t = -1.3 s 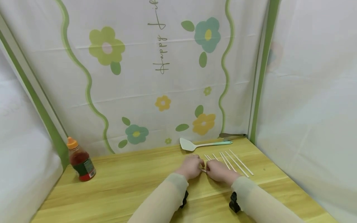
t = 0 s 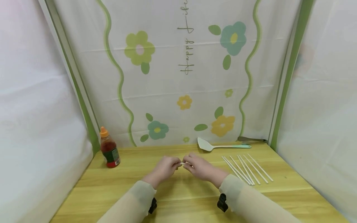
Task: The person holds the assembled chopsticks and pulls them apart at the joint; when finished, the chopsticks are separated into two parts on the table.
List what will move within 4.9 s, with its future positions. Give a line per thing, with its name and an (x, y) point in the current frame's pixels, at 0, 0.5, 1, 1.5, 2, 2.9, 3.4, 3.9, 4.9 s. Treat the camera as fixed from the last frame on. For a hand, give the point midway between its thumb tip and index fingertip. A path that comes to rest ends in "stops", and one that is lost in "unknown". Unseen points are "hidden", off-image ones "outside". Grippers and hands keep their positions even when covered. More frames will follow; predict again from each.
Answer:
white chopstick tip half: (175, 164) (175, 167) (168, 167) (166, 174) (167, 178) stops
white chopstick handle half: (189, 165) (189, 167) (195, 164) (193, 170) (191, 176) stops
white chopstick tip half: (228, 163) (228, 163) (228, 163) (228, 163) (228, 163) (228, 163) (228, 163) (227, 162) (195, 161)
white chopstick handle half: (239, 177) (239, 177) (239, 177) (239, 177) (239, 177) (239, 177) hidden hidden (210, 165)
left hand: (181, 167) (182, 170) (174, 168) (168, 177) (169, 181) (169, 181) (169, 181) (169, 181) (172, 174)
right hand: (184, 168) (184, 171) (191, 165) (190, 175) (189, 180) (219, 163) (234, 169) (235, 170) (206, 166)

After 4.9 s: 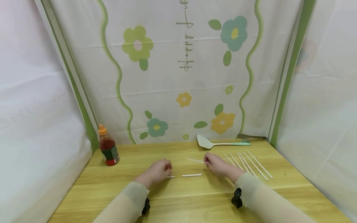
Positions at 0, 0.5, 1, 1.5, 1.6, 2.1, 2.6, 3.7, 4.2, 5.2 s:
white chopstick tip half: (195, 160) (178, 168) (176, 168) (165, 161) (166, 161) (169, 169) (169, 172) (170, 171) (171, 171) hidden
white chopstick handle half: (210, 163) (188, 168) (188, 168) (195, 162) (195, 163) (189, 167) stops
white chopstick tip half: (230, 160) (230, 160) (230, 160) (230, 160) (230, 160) (230, 160) (230, 160) hidden (202, 156) (178, 168)
white chopstick handle half: (244, 175) (244, 175) (244, 175) (244, 175) (244, 175) (244, 175) (244, 175) hidden (216, 159) (189, 168)
left hand: (171, 173) (184, 172) (182, 172) (167, 163) (168, 165) (169, 172) (168, 174) (167, 174) (171, 171) (183, 172)
right hand: (206, 164) (185, 171) (183, 171) (191, 164) (190, 165) (185, 171) (184, 172) unknown

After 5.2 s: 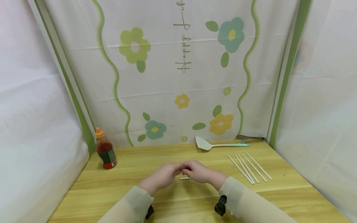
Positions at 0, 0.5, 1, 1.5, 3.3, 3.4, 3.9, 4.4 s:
white chopstick tip half: (177, 170) (176, 172) (162, 169) (166, 184) stops
white chopstick handle half: (188, 170) (188, 171) (193, 165) (187, 180) (190, 183) stops
white chopstick tip half: (234, 162) (234, 162) (234, 162) (234, 162) (229, 161) (223, 158) (181, 173) (175, 173)
white chopstick handle half: (247, 177) (247, 177) (247, 177) (247, 177) (244, 176) (237, 173) (197, 172) (187, 173)
left hand: (182, 174) (181, 176) (165, 173) (165, 186) (165, 187) (165, 187) (177, 173) (180, 178)
right hand: (182, 174) (182, 176) (188, 169) (183, 184) (238, 169) (231, 167) (191, 174) (182, 177)

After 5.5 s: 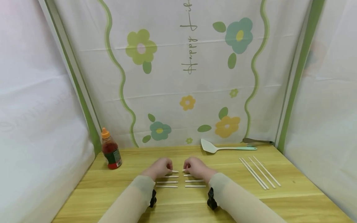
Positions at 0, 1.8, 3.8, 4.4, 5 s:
white chopstick tip half: (245, 165) (236, 161) (155, 171) (169, 193) (170, 192)
white chopstick handle half: (259, 181) (252, 178) hidden (193, 192) (193, 193)
left hand: (171, 173) (170, 175) (159, 176) (168, 196) (169, 194)
right hand: (184, 173) (244, 168) unknown

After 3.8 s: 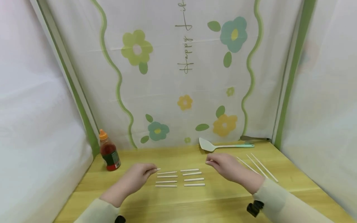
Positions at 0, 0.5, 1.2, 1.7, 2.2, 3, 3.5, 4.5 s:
white chopstick tip half: (153, 170) (168, 192) (169, 191) stops
white chopstick tip half: (245, 164) (245, 164) (245, 164) (245, 164) (223, 170) (175, 182) (172, 182) (168, 195)
white chopstick handle half: (261, 177) (261, 177) (261, 177) (261, 177) (237, 179) (189, 182) (191, 181) (196, 193)
left hand: (158, 175) (167, 195) (168, 193) (167, 193) (166, 192) (187, 185) (178, 188) (166, 199)

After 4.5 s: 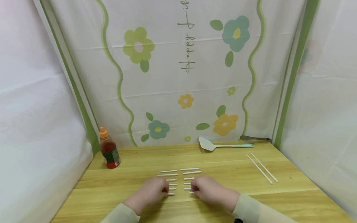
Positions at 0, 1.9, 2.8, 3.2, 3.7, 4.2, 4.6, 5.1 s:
white chopstick tip half: (253, 162) (231, 157) (178, 189) (178, 188) (177, 185) (161, 181) (168, 200) (168, 200)
white chopstick handle half: (266, 177) (248, 173) (190, 189) (191, 188) (190, 185) (207, 176) (194, 198) (192, 200)
left hand: (166, 198) (165, 196) (186, 194) (185, 194) (183, 193) (164, 188) (167, 202) (166, 201)
right hand: (193, 195) (238, 165) (182, 192) (182, 194) (182, 193) (200, 179) (191, 202) (191, 203)

